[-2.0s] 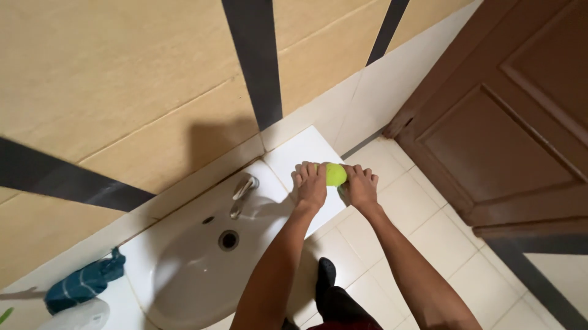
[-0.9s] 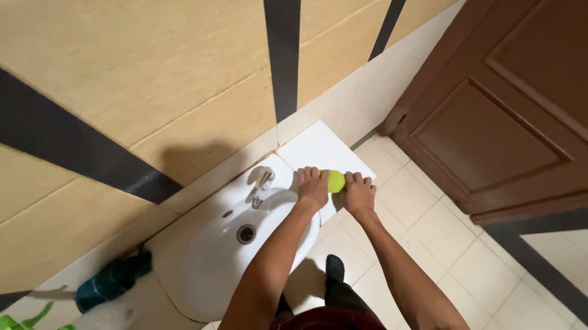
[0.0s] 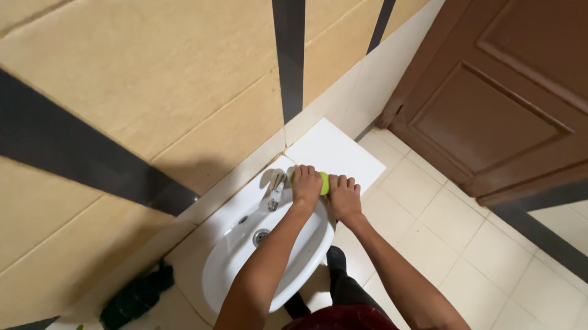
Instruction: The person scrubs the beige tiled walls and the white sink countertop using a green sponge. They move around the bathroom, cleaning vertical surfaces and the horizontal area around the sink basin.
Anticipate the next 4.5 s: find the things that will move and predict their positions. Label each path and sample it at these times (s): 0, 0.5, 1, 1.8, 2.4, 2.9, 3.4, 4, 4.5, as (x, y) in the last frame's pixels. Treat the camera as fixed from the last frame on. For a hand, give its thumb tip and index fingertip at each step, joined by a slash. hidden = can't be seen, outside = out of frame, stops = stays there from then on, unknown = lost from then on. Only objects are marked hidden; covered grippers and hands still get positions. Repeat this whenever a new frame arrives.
green sponge: (322, 182) (316, 168) (313, 149) (315, 124) (321, 134) (322, 155) (329, 175) (332, 202) (320, 234)
left hand: (314, 181)/(312, 172) (303, 171)/(299, 160) (301, 154)/(297, 145) (312, 134)/(306, 123) (314, 139)/(312, 133) (316, 161)/(315, 153) (322, 182)/(320, 173) (325, 212)/(323, 202) (317, 252)/(313, 233)
right hand: (324, 197)/(331, 176) (323, 179)/(322, 160) (325, 157)/(318, 137) (325, 127)/(315, 115) (329, 138)/(323, 126) (330, 159)/(323, 146) (337, 181)/(328, 166) (344, 203)/(329, 191) (334, 230)/(320, 221)

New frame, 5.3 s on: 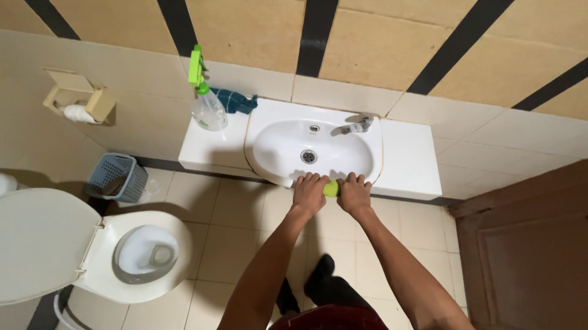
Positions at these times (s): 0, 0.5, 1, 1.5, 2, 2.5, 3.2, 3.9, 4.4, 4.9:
green sponge: (331, 188) (335, 187) (377, 186) (416, 184) (459, 173) (565, 121) outside outside outside outside
left hand: (318, 193)/(327, 181) (326, 189)/(325, 179) (364, 190)/(371, 179) (400, 187)/(413, 175) (444, 176)/(460, 163) (544, 124)/(578, 109) outside outside outside outside
right hand: (343, 196)/(339, 182) (341, 197)/(338, 181) (386, 193)/(382, 178) (424, 193)/(423, 177) (468, 183)/(469, 167) (562, 136)/(577, 116) outside outside outside outside

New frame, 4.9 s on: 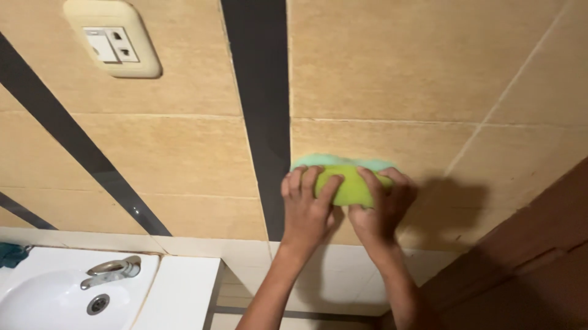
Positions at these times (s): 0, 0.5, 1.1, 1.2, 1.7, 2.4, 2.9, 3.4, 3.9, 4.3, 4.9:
green sponge: (347, 182) (303, 165) (429, 144) (425, 146) (363, 166) (334, 212) (363, 220) (377, 238) (369, 249) (366, 251) (314, 246)
left hand: (331, 201)/(339, 176) (280, 183)/(289, 156) (396, 159)/(423, 131) (395, 162)/(420, 132) (342, 182)/(353, 156) (319, 221)/(321, 204) (358, 231)/(353, 213) (360, 244)/(368, 231) (353, 254)/(361, 242) (351, 256)/(358, 244) (300, 248)/(306, 237)
right hand: (361, 188)/(361, 171) (320, 181)/(314, 151) (431, 157)/(450, 127) (435, 153)/(445, 128) (372, 178)/(377, 153) (348, 216)/(342, 201) (376, 228)/(375, 211) (388, 239)/(389, 228) (382, 256)/(379, 240) (374, 257)/(377, 241) (326, 252)/(324, 237)

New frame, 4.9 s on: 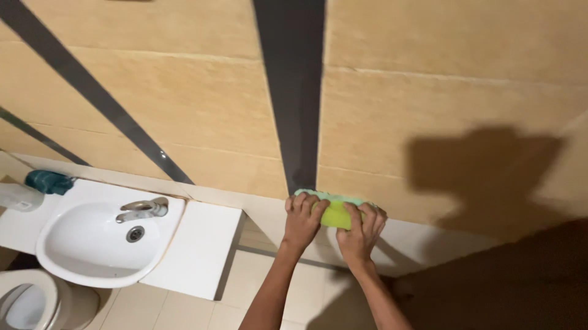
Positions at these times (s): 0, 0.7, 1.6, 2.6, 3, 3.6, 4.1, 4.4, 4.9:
green sponge: (335, 212) (342, 173) (352, 119) (328, 63) outside outside outside outside outside
left hand: (320, 211)/(327, 202) (326, 176)/(330, 162) (325, 126)/(333, 96) (304, 77)/(303, 32) (310, 5)/outside outside (540, 9)/outside (572, 83)/outside outside
right hand: (348, 219)/(347, 205) (355, 183)/(357, 168) (363, 141)/(367, 103) (342, 93)/(342, 34) (382, 20)/outside outside outside outside outside

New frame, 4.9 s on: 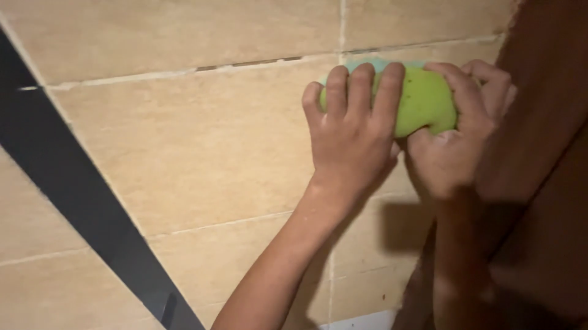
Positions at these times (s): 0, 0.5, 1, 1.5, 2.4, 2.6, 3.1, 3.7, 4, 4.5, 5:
green sponge: (411, 99) (396, 196) (379, 273) (366, 300) outside outside outside outside outside outside outside
left hand: (375, 106)/(389, 68) (385, 196)/(384, 178) (371, 271)/(370, 259) (353, 307)/(361, 291) outside/(282, 324) outside/(261, 327) outside outside outside outside outside
right hand: (422, 118)/(428, 84) (399, 197)/(413, 180) (381, 272)/(391, 259) (368, 301)/(373, 286) outside/(311, 320) outside/(293, 321) outside outside outside outside outside

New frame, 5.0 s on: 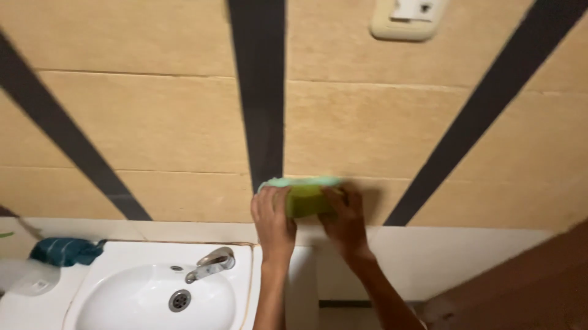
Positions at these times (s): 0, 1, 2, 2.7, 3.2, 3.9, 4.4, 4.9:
green sponge: (306, 197) (318, 129) (429, 139) (308, 88) (420, 84) outside outside outside
left hand: (283, 214)/(287, 186) (291, 148)/(294, 112) (394, 144)/(410, 117) (278, 107)/(281, 61) (375, 110)/(398, 65) (499, 13)/outside outside outside
right hand: (323, 212)/(324, 190) (334, 148)/(345, 111) (440, 157)/(460, 121) (328, 119)/(335, 61) (427, 111)/(451, 63) (539, 32)/outside outside outside

